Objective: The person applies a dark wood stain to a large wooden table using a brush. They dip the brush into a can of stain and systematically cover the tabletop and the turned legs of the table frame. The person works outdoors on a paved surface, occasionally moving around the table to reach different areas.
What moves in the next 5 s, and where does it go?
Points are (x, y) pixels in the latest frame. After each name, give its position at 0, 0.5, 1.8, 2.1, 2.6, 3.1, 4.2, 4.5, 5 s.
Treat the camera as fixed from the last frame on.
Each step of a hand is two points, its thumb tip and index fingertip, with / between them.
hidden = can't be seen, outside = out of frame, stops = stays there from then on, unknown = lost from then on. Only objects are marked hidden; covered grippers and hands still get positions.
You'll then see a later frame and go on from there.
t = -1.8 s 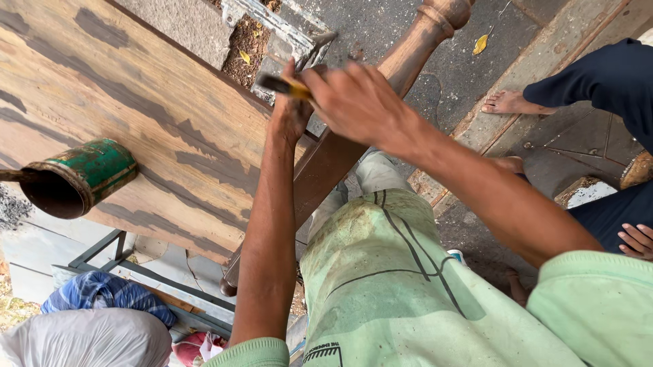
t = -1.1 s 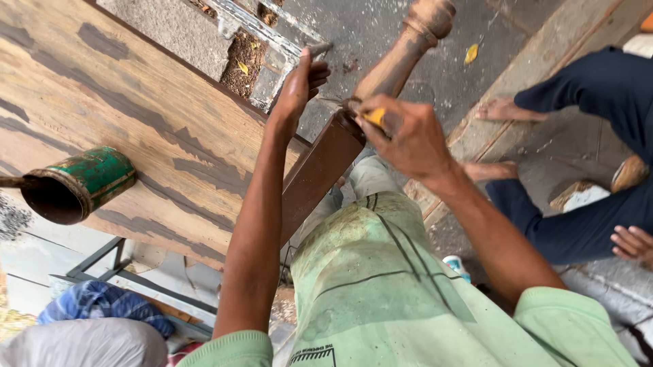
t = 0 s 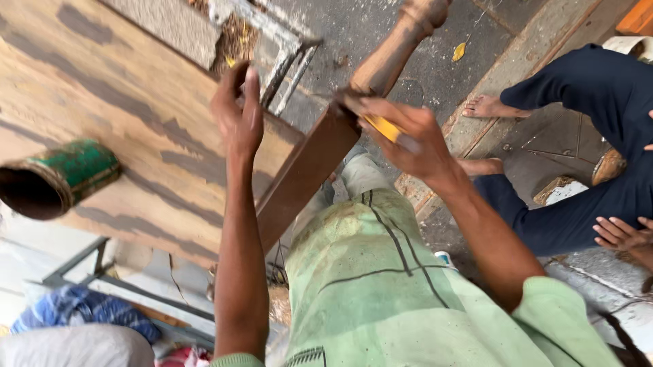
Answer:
yellow-handled paintbrush: (373, 120) (422, 151) (440, 116) (408, 113) (422, 137) (421, 138) (467, 93) (403, 164) (384, 155)
left hand: (248, 80)/(248, 70) (245, 145)/(186, 108) (243, 139)/(186, 104) (242, 141)/(186, 107) (242, 141)/(187, 110) (241, 139)/(186, 105) (243, 142)/(187, 106) (245, 139)/(189, 104) (248, 137)/(192, 104)
right hand: (374, 134)/(372, 118) (413, 149)/(419, 139) (411, 122)/(420, 112) (390, 121)/(399, 111) (414, 144)/(426, 137) (406, 142)/(417, 137) (445, 90)/(451, 88) (390, 154)/(392, 154) (383, 149)/(377, 142)

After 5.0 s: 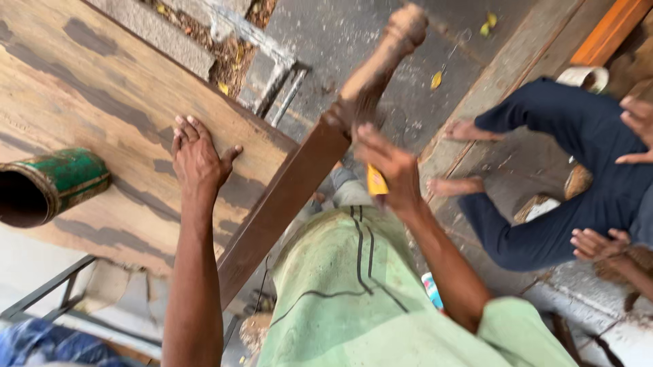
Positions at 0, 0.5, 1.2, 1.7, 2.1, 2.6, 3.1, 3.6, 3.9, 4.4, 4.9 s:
yellow-handled paintbrush: (373, 158) (323, 106) (289, 59) (363, 2) (345, 57) (472, 94) (456, 109) (448, 66) (446, 100) (444, 118) (431, 139)
right hand: (372, 152)/(366, 145) (335, 96)/(330, 87) (301, 78)/(307, 69) (347, 29)/(350, 21) (344, 72)/(345, 68) (453, 71)/(461, 68) (455, 106)/(459, 103) (437, 60)/(447, 56) (453, 92)/(455, 87) (421, 121)/(431, 117) (417, 130)/(416, 125)

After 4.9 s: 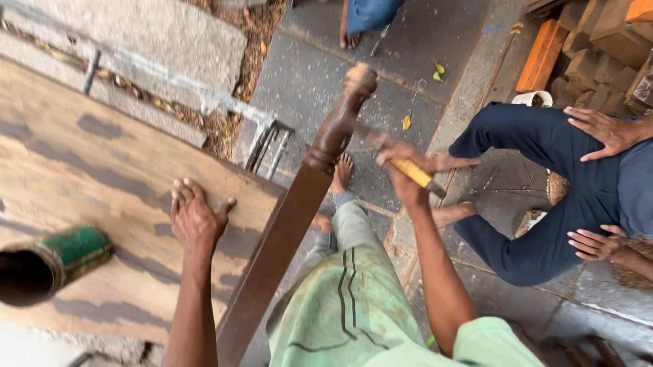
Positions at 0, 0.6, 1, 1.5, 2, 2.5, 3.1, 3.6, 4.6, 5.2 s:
yellow-handled paintbrush: (394, 156) (333, 26) (300, 94) (382, 141) (384, 132) (421, 97) (421, 78) (317, 43) (392, 108) (366, 123)
right hand: (380, 151)/(378, 147) (327, 52)/(337, 33) (312, 101)/(300, 96) (369, 140)/(371, 133) (377, 128)/(373, 120) (408, 99)/(414, 89) (407, 92)/(407, 77) (316, 49)/(322, 30) (376, 113)/(372, 101) (370, 133)/(362, 120)

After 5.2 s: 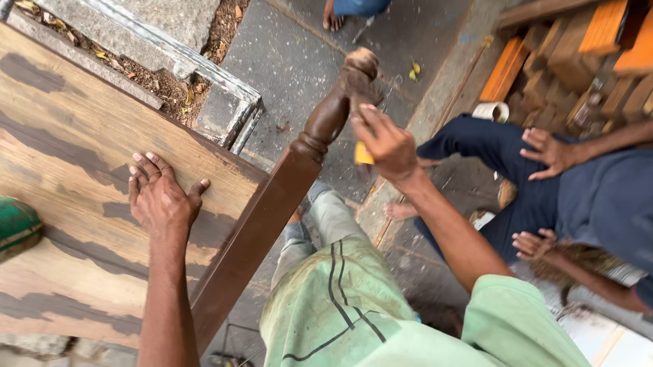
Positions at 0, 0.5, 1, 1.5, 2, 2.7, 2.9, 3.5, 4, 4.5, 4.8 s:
yellow-handled paintbrush: (362, 122) (380, 133) (383, 139) (394, 131) (412, 108) (407, 99) (402, 101) outside (364, 13) (329, 5) outside
left hand: (208, 183)/(147, 152) (200, 184)/(141, 150) (193, 187)/(136, 153) (193, 186)/(136, 153) (189, 194)/(132, 161) (190, 198)/(133, 167) (187, 200)/(131, 169) (204, 190)/(146, 159) (212, 183)/(154, 156) (215, 179)/(157, 152) (217, 183)/(160, 154)
right hand: (364, 133)/(359, 119) (382, 137)/(385, 131) (384, 140)/(387, 138) (393, 132)/(396, 130) (414, 105)/(413, 104) (409, 107)/(415, 102) (400, 108)/(407, 104) (325, 2)/outside (369, 40)/(359, 32) (322, 16)/(328, 2) (348, 4)/outside

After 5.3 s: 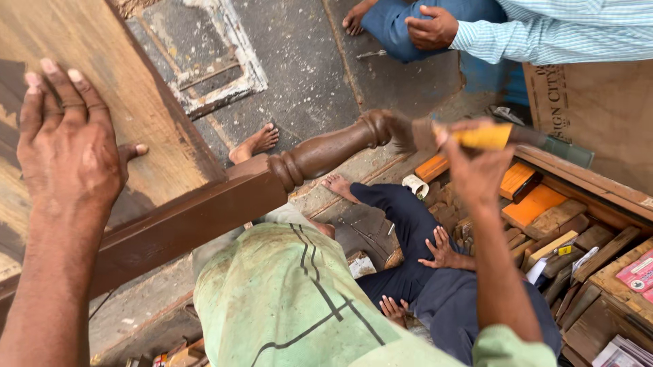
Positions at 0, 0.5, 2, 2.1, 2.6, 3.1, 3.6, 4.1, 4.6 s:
yellow-handled paintbrush: (454, 136) (428, 76) (424, 184) (442, 182) (417, 74) (451, 109) (431, 145) (436, 158) (416, 123)
left hand: (144, 151)/(73, 71) (146, 153)/(76, 73) (146, 151)/(80, 75) (147, 152)/(83, 79) (147, 152)/(81, 80) (144, 154)/(84, 81) (141, 153)/(86, 83) (106, 151)/(44, 71) (107, 153)/(43, 76)
right hand: (440, 130)/(449, 127) (418, 74)/(428, 75) (425, 186)/(431, 182) (447, 173)/(453, 170) (411, 83)/(426, 73) (435, 123)/(445, 116) (431, 150)/(435, 149) (428, 163)/(432, 157) (422, 123)/(415, 122)

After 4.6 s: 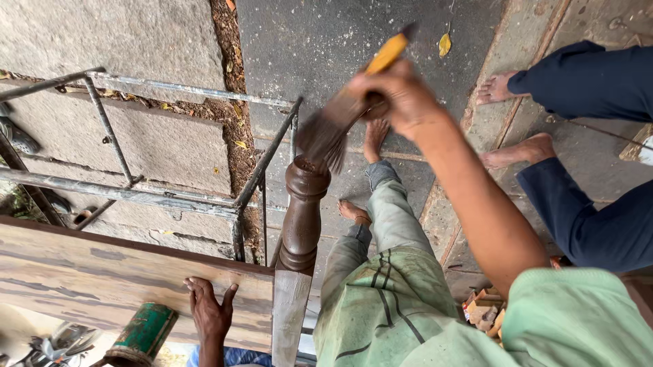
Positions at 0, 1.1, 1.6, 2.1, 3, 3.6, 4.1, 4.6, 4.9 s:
yellow-handled paintbrush: (362, 90) (361, 98) (401, 125) (411, 181) (385, 172) (284, 274) (350, 311) (366, 259) (366, 282)
left hand: (235, 284)/(192, 275) (236, 285)/(193, 276) (234, 288)/(194, 276) (233, 282)/(190, 273) (229, 278)/(186, 269) (240, 266)/(193, 262) (235, 352)/(215, 347) outside/(342, 360) (368, 359)/(381, 348)
right hand: (365, 86)/(368, 82) (358, 109)/(357, 96) (396, 143)/(399, 132) (407, 194)/(409, 189) (384, 177)/(387, 170) (293, 270)/(265, 271) (339, 303)/(334, 306) (368, 261)/(373, 262) (365, 283)/(368, 282)

